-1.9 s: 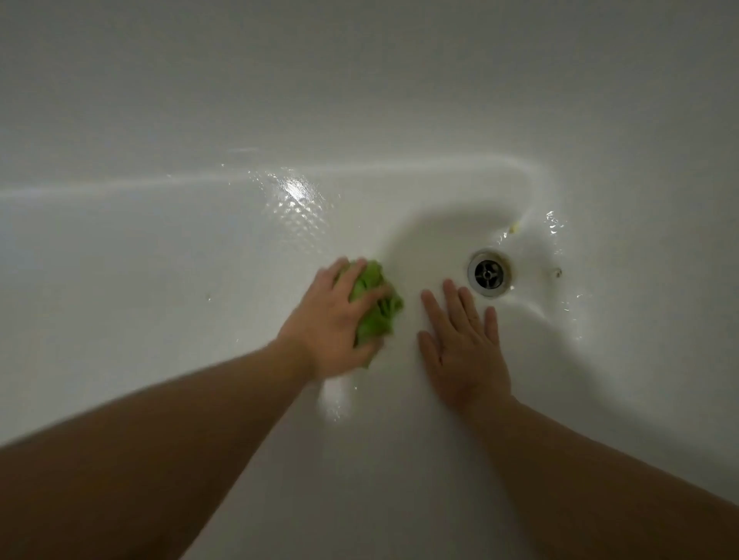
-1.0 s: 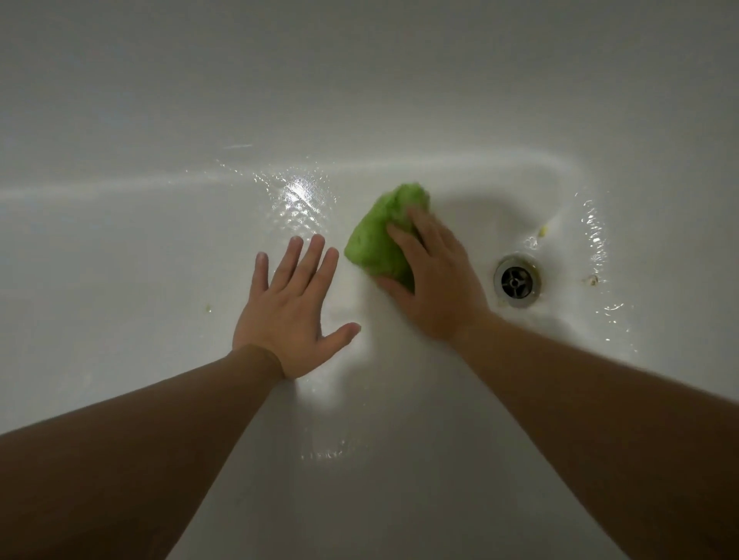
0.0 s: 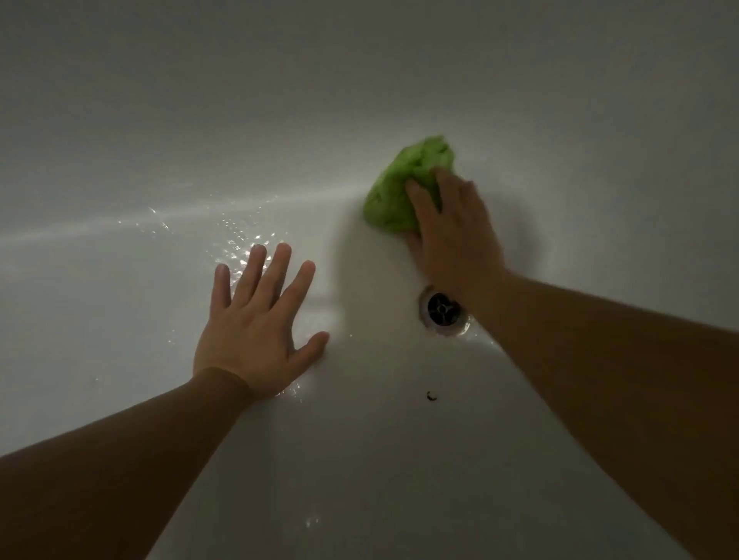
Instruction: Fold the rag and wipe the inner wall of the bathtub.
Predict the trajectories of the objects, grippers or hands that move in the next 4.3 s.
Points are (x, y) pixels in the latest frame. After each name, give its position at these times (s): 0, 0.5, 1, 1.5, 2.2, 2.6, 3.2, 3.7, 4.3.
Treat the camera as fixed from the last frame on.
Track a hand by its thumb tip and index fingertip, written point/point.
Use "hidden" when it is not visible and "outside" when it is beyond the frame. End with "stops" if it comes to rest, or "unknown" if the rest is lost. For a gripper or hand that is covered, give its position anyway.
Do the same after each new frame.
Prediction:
green rag: (410, 186) (480, 240) (484, 285) (480, 366) (390, 374) (379, 481) (348, 310) (370, 273) (495, 275)
left hand: (321, 329)/(302, 262) (324, 327)/(308, 262) (334, 369)/(305, 302) (332, 392)/(308, 328) (309, 450)/(294, 377) (271, 423)/(250, 358) (282, 368)/(253, 304) (291, 352)/(266, 288) (297, 331)/(278, 270)
right hand: (410, 230)/(422, 187) (480, 281)/(490, 247) (478, 324)/(490, 285) (482, 408)/(487, 364) (395, 423)/(393, 372) (406, 531)/(376, 474) (341, 353)/(351, 309) (358, 302)/(356, 269) (473, 306)/(477, 280)

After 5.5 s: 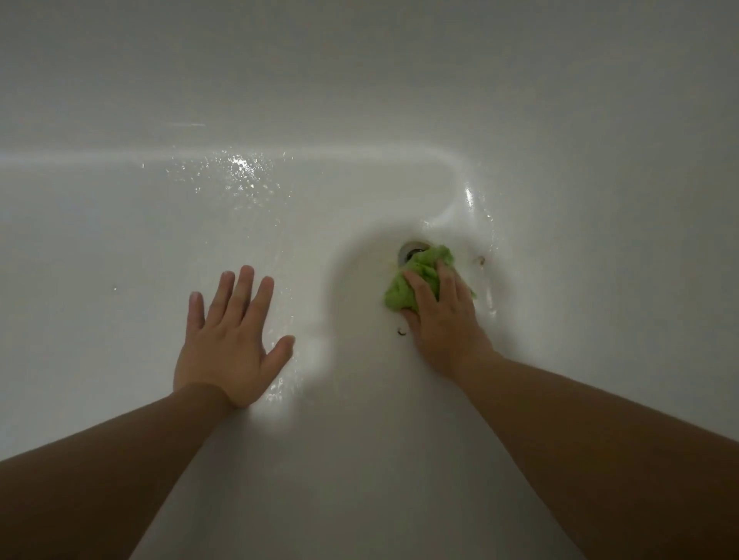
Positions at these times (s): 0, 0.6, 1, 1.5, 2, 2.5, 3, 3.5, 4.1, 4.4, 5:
green rag: (420, 279) (413, 268) (327, 322) (241, 490) hidden hidden hidden hidden hidden hidden hidden
left hand: (286, 332)/(262, 278) (306, 313)/(282, 262) (301, 315)/(310, 281) outside unknown
right hand: (404, 308)/(411, 272) (399, 300)/(396, 269) (318, 358)/(310, 329) (211, 509)/(222, 431) unknown

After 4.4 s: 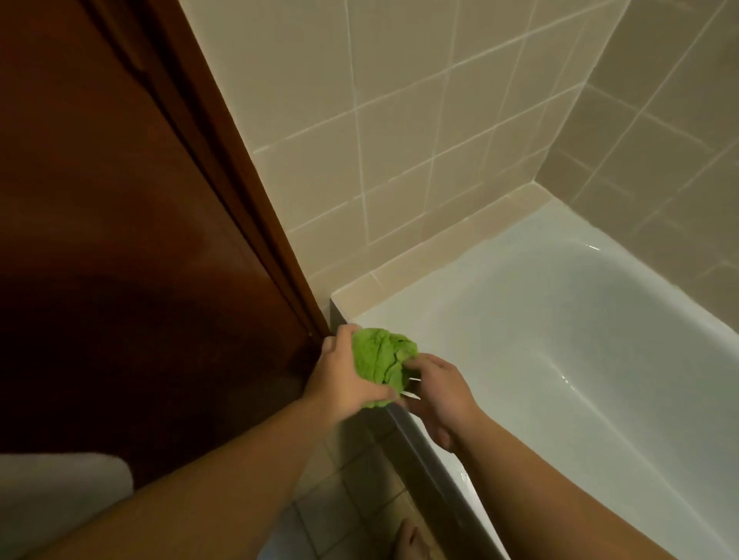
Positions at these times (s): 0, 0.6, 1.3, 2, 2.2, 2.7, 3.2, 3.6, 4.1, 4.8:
green rag: (382, 363) (392, 328) (395, 331) (373, 320) (352, 329) (358, 348) (347, 356) (343, 342) (347, 349) (360, 366)
left hand: (394, 395)/(363, 331) (391, 344)/(397, 306) (394, 346)/(394, 322) (377, 330)/(371, 308) (361, 338)/(345, 317) (366, 351)/(354, 339) (354, 348)/(353, 346) (355, 347)/(343, 327) (361, 348)/(343, 333) (381, 370)/(357, 350)
right hand: (406, 367)/(392, 365) (381, 378)/(408, 338) (381, 378)/(416, 345) (378, 375)/(398, 336) (379, 378)/(390, 342) (376, 383)/(383, 344) (378, 386)/(381, 343) (375, 391)/(379, 346) (375, 392)/(383, 345) (379, 389)/(393, 340)

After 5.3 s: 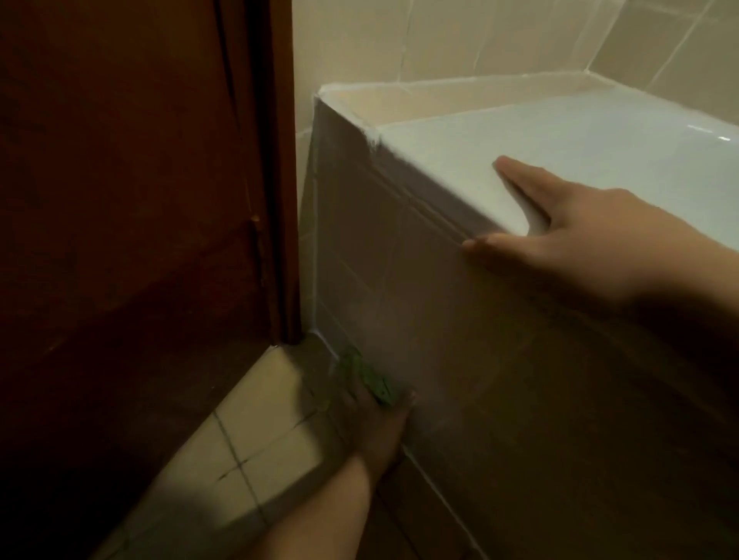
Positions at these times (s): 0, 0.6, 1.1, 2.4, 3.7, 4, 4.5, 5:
green rag: (367, 376) (407, 332) (394, 398) (529, 404) (490, 478) (460, 496) (693, 488) (602, 553)
left hand: (415, 382)/(351, 366) (502, 351)/(395, 311) (427, 377)/(382, 377) (666, 431)/(513, 346) (562, 482)/(463, 426) (494, 477)/(434, 464) outside/(644, 407) outside/(555, 481)
right hand: (468, 233)/(498, 144) (473, 196)/(505, 150) (484, 214)/(507, 173) (548, 220)/(595, 282) (577, 304)/(679, 338) (575, 301)/(657, 331) (632, 310)/(635, 323) (650, 361)/(679, 355)

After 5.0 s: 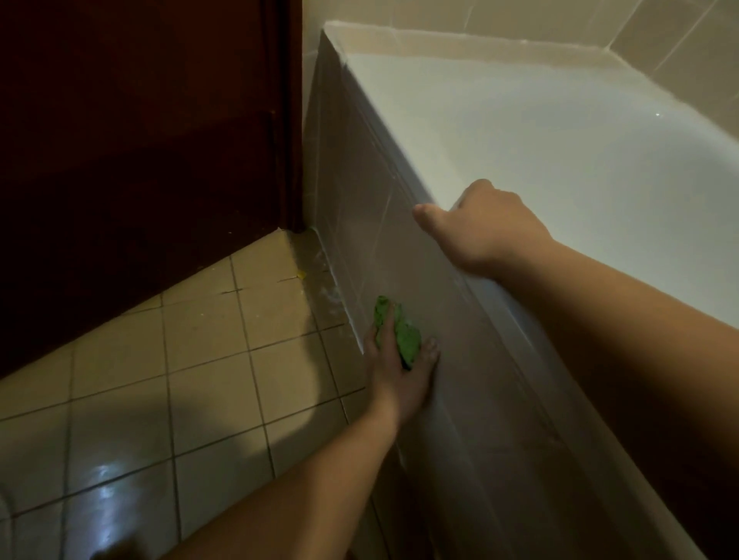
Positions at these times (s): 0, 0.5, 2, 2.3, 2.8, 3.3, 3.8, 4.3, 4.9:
green rag: (398, 331) (377, 367) (439, 382) (468, 427) (404, 433) (537, 456) (502, 354) (515, 243) (513, 244)
left hand: (438, 341)/(394, 298) (391, 356)/(374, 353) (506, 393)/(433, 336) (529, 448)/(463, 379) (428, 409)/(401, 406) outside/(526, 380) (511, 375)/(496, 303) (522, 291)/(520, 208) (532, 243)/(541, 180)
right hand: (418, 198)/(463, 220) (411, 183)/(448, 207) (469, 279)/(514, 273) (485, 300)/(527, 301) (474, 282)/(511, 273) (463, 263)/(500, 242) (502, 265)/(503, 281) (566, 239)/(574, 203) (546, 279)/(559, 271)

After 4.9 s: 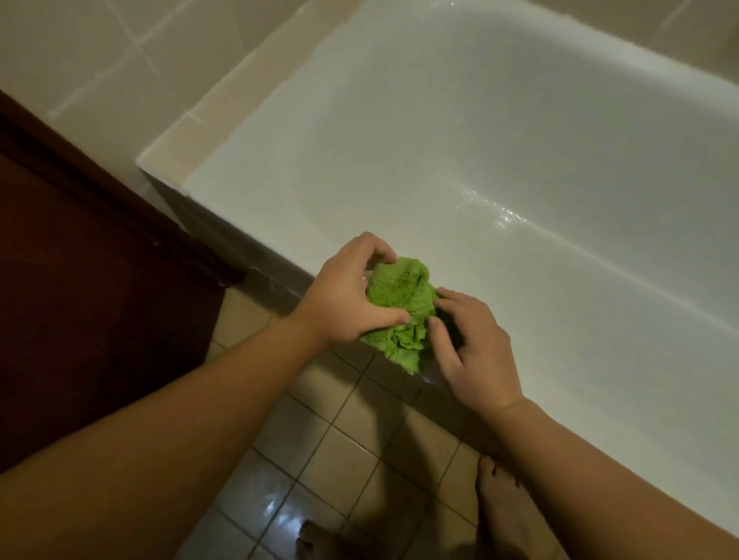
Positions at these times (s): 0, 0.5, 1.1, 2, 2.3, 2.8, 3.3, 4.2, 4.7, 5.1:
green rag: (400, 312) (435, 324) (540, 383) (710, 513) outside (705, 545) (547, 460) (530, 455) (578, 480) (683, 538)
left hand: (408, 317)/(391, 262) (410, 283)/(415, 283) (504, 337)/(485, 343) (649, 489)/(681, 443) (676, 507)/(733, 474) (737, 554)/outside (709, 536)/outside (705, 513)/(717, 498) outside outside
right hand: (428, 322)/(434, 296) (442, 354)/(459, 310) (533, 414)/(559, 363) (658, 486)/outside (722, 549)/outside (704, 539)/outside (555, 456)/(543, 451) (538, 453)/(526, 449) (584, 471)/(582, 479) (678, 521)/(686, 541)

